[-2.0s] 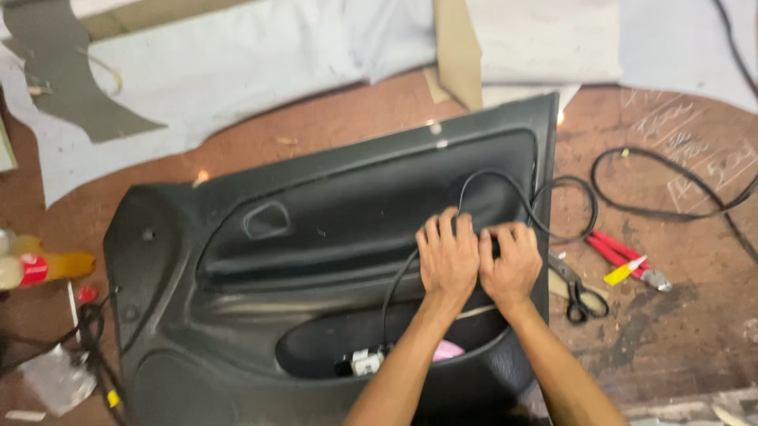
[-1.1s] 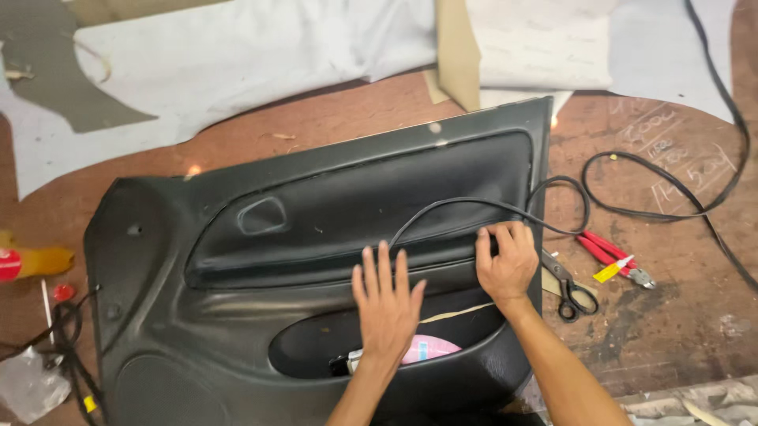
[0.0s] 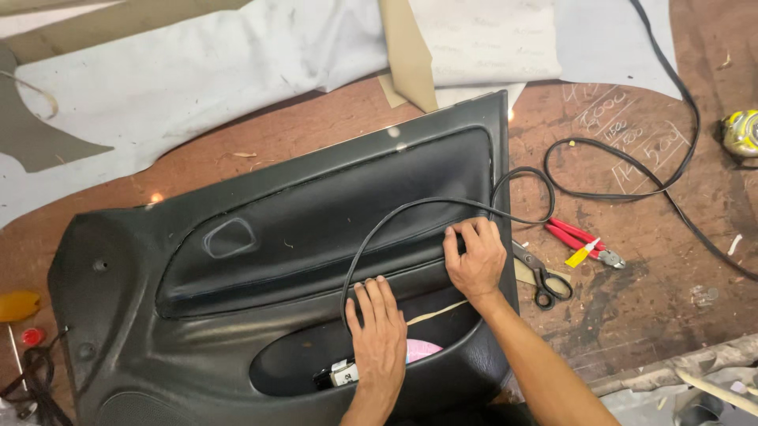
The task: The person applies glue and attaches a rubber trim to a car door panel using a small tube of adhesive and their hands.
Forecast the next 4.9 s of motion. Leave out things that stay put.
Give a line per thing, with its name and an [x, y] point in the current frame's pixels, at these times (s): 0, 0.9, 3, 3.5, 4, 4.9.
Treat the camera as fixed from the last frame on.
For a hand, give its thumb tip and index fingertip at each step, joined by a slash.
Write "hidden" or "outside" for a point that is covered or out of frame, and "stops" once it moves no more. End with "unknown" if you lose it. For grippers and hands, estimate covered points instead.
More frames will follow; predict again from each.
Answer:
black rubber trim strip: [438, 200] [442, 200] [395, 244] [429, 210] [477, 198] [443, 210]
small yellow glue tube: [582, 253] [582, 253] [582, 253] [582, 253] [582, 253] [577, 274]
left hand: [398, 312]/[377, 277] [443, 277]/[444, 242] [335, 296]/[343, 275] [415, 243]/[414, 246] [411, 281]/[415, 272] [515, 227]/[509, 215]
right hand: [450, 229]/[454, 230] [447, 230]/[453, 231] [401, 236]/[405, 236] [449, 238]/[452, 238] [474, 227]/[478, 226] [568, 269]/[588, 262]

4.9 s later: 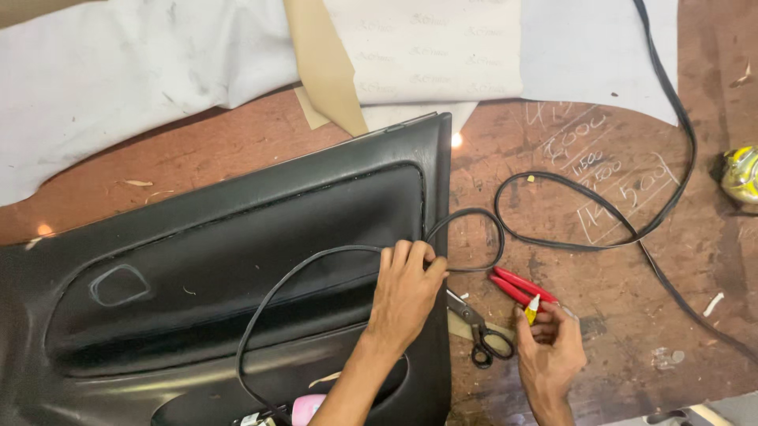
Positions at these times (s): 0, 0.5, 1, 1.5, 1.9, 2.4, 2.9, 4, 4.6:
black rubber trim strip: [361, 247] [340, 127] [350, 134] [326, 131] [326, 133] stops
small yellow glue tube: [532, 311] [491, 286] [475, 250] [445, 222] [433, 218] [430, 234] [428, 261] [424, 209] [428, 283]
left hand: [448, 276]/[443, 261] [320, 180]/[302, 168] [423, 207]/[410, 203] [407, 206]/[388, 184] stops
right hand: [518, 312]/[542, 306] [494, 297]/[497, 279] [476, 256]/[473, 243] [439, 224]/[445, 220] [427, 221]/[435, 221] [426, 237]/[433, 242] [425, 265]/[433, 271] [423, 214]/[432, 218] [430, 289]/[436, 289]

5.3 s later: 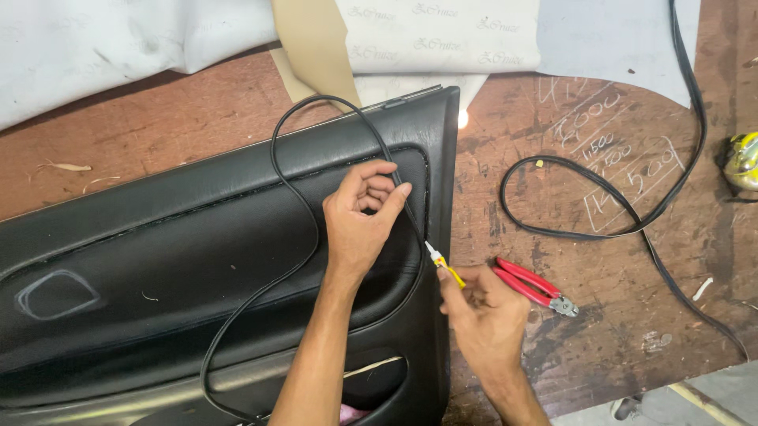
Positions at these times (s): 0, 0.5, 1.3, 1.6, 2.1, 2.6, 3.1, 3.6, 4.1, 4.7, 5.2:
black rubber trim strip: [320, 97] [333, 90] [340, 88] [343, 87] [344, 91] [337, 93] stops
small yellow glue tube: [444, 265] [493, 234] [509, 211] stops
left hand: [406, 187]/[393, 167] [416, 187]/[413, 166] [420, 184]/[416, 163] [418, 189]/[428, 166] [429, 194]/[433, 173] [436, 188]/[437, 173] [438, 181]/[438, 168] [434, 176]/[434, 165] stops
right hand: [444, 276]/[447, 275] [488, 249]/[484, 237] [505, 222]/[510, 218] [506, 237]/[512, 224] [440, 250]/[447, 243] [434, 247]/[443, 245] [432, 247]/[441, 247] [429, 244]/[440, 247] [428, 232]/[439, 235] [427, 241]/[438, 240] [430, 222]/[441, 221]

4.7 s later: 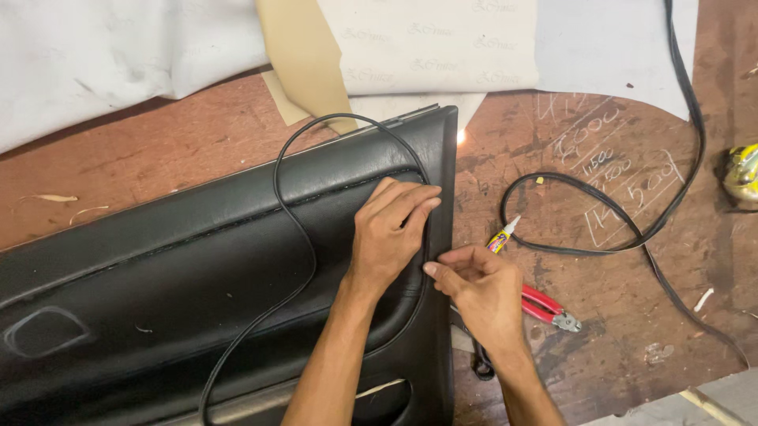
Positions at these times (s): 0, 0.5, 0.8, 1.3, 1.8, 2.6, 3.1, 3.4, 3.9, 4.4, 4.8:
black rubber trim strip: [334, 115] [333, 116] [334, 116] [344, 111] [348, 114] [319, 126] [325, 121] [323, 123] [318, 124] [277, 153] [296, 153]
left hand: [433, 200]/[434, 189] [436, 202]/[436, 189] [435, 201]/[436, 190] [432, 197]/[434, 186] [419, 183]/[428, 168] [413, 181]/[429, 172] [407, 171]/[434, 161] [403, 169]/[432, 162] [399, 177]/[427, 165] [378, 155]/[379, 147] [404, 169]/[405, 149]
right hand: [430, 263]/[440, 262] [433, 244]/[444, 243] [434, 232]/[446, 231] [437, 222]/[447, 222] [432, 213]/[443, 213] [435, 208]/[449, 209] [434, 198]/[448, 200] [434, 198]/[447, 199] [437, 188]/[451, 189] [435, 182]/[452, 182] [450, 174]/[467, 175]

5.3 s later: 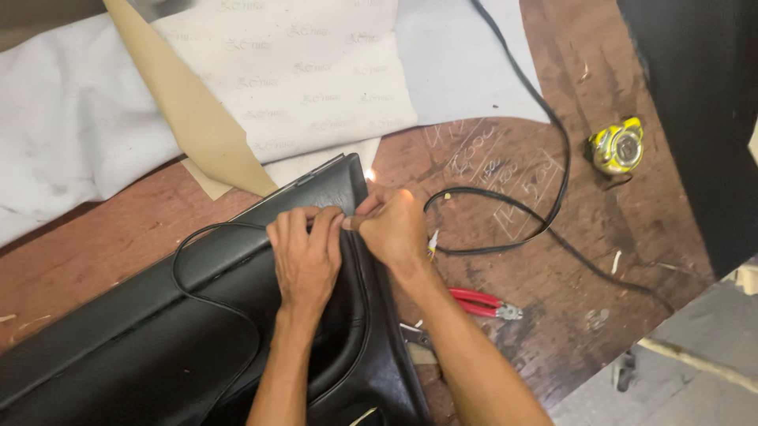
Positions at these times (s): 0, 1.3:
black rubber trim strip: [213, 226] [242, 231]
right hand: [345, 220]/[361, 216] [362, 211]/[370, 207]

